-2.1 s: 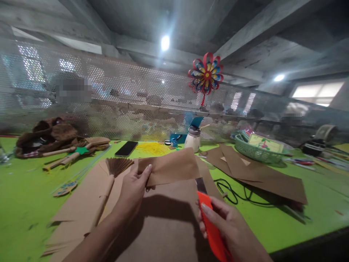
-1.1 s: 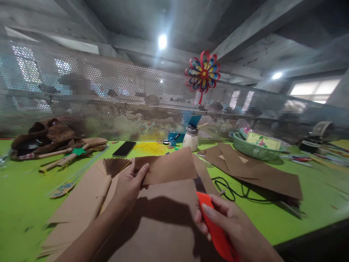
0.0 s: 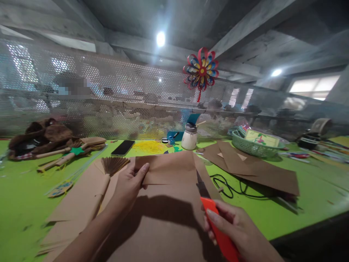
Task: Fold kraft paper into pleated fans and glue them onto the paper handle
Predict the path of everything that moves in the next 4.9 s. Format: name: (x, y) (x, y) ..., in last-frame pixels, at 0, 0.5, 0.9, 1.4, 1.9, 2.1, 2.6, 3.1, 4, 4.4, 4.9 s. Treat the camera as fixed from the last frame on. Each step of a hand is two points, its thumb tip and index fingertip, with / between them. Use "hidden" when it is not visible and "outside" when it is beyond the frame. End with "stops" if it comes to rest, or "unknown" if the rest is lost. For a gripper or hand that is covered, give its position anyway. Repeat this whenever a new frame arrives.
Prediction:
orange utility knife: (214, 219) (212, 217) (217, 222) (210, 220) (207, 216) (208, 214) (214, 214) (226, 222) (233, 187) (230, 192) (227, 200)
kraft paper rectangle: (166, 169) (165, 167) (166, 170) (165, 168) (165, 168) (164, 168) (164, 168) (161, 165) (171, 208) (173, 217) (173, 217)
left hand: (151, 165)/(149, 170) (149, 165)/(147, 171) (153, 165)/(149, 172) (148, 165)/(148, 161) (148, 165)/(148, 161) (148, 164)/(148, 165) (145, 163)/(143, 168) (149, 162)/(147, 166) (157, 180)/(160, 180) (160, 185)/(163, 183) (160, 186)/(164, 184)
right hand: (205, 211)/(203, 222) (202, 208)/(200, 217) (208, 212)/(206, 225) (201, 211)/(197, 217) (199, 204)/(192, 206) (201, 204)/(195, 210) (214, 199)/(208, 202) (218, 222)/(215, 232) (240, 191)/(229, 181) (237, 194)/(224, 184) (238, 200)/(222, 193)

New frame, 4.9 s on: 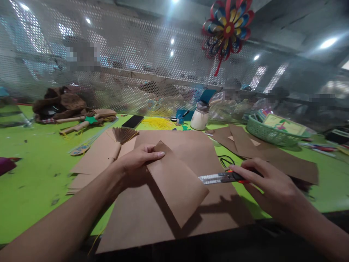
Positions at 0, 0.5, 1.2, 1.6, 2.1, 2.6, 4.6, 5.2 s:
orange utility knife: (233, 176) (228, 189) (252, 193) (244, 184) (235, 173) stops
kraft paper rectangle: (176, 184) (177, 190) (174, 177) (175, 167) (175, 161) (179, 159) (173, 164) (171, 167)
left hand: (165, 156)/(169, 155) (168, 161)/(172, 160) (166, 155)/(168, 153) (166, 150)/(168, 150) (160, 144)/(166, 144) (161, 143)/(167, 146) (162, 147)/(162, 149) (163, 145)/(168, 151)
right hand: (245, 178)/(229, 170) (236, 185)/(219, 183) (261, 192)/(244, 184) unknown

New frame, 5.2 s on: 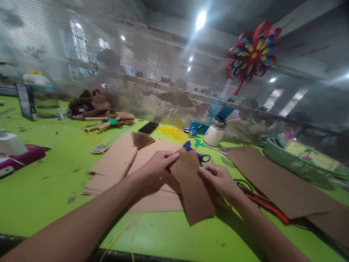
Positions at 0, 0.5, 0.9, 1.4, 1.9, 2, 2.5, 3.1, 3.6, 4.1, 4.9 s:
kraft paper rectangle: (187, 182) (188, 190) (192, 182) (188, 168) (193, 165) (194, 167) (186, 166) (185, 170) (183, 173) (181, 179) (185, 180)
small kraft paper piece: (195, 191) (209, 176) hidden hidden hidden hidden (242, 176) stops
left hand: (182, 157)/(185, 164) (183, 160)/(183, 170) (181, 159)/(179, 161) (174, 155)/(172, 153) (179, 159)/(178, 153) (179, 157)/(177, 154) (178, 156)/(172, 156) (178, 162)/(176, 157) (172, 171)/(177, 160) (173, 170)/(175, 170) (173, 184)/(174, 187)
right hand: (199, 170)/(200, 175) (222, 158)/(220, 160) unknown

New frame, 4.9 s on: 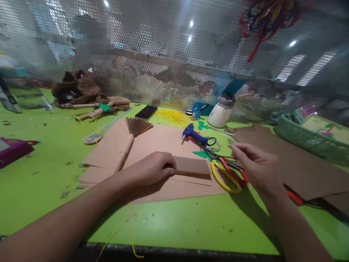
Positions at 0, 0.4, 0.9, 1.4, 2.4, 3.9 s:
left hand: (174, 171)/(175, 174) (174, 171)/(173, 174) (173, 177)/(174, 179) (174, 176)/(174, 180) (175, 171)/(172, 177) (169, 171)/(164, 175)
right hand: (231, 150)/(227, 150) (210, 164)/(209, 166) (197, 178)/(197, 185) (197, 177)/(195, 181) (195, 175)/(195, 181) (198, 174)/(199, 178)

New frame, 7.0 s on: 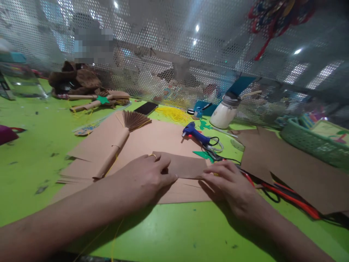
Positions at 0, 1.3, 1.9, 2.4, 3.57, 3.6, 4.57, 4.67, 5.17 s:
left hand: (168, 181)/(169, 183) (164, 183)/(170, 186) (172, 188)/(176, 191) (174, 186)/(177, 190) (159, 185)/(161, 187) (158, 185)/(160, 187) unknown
right hand: (217, 183)/(202, 176) (210, 176)/(213, 181) (203, 186)/(191, 181) (215, 185)/(200, 179) (222, 189)/(208, 183) (222, 190)/(209, 183) (221, 188)/(210, 184) (219, 188)/(209, 185) (205, 179)/(204, 183)

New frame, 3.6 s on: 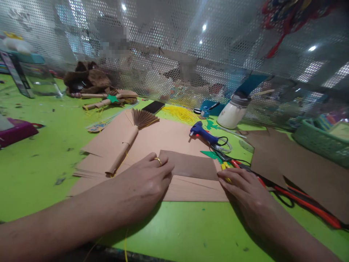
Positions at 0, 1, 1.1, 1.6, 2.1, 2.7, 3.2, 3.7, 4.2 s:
kraft paper rectangle: (188, 166) (187, 166) (187, 167) (192, 166) (191, 166) (195, 171) (194, 173) (186, 178) (184, 177)
right hand: (231, 191)/(217, 183) (230, 189)/(217, 185) (227, 189)/(217, 185) (213, 179)/(212, 183) (211, 169)/(213, 176) (214, 166)/(217, 174) (213, 162)/(212, 169) (200, 161)/(205, 166) (199, 163)/(196, 168)

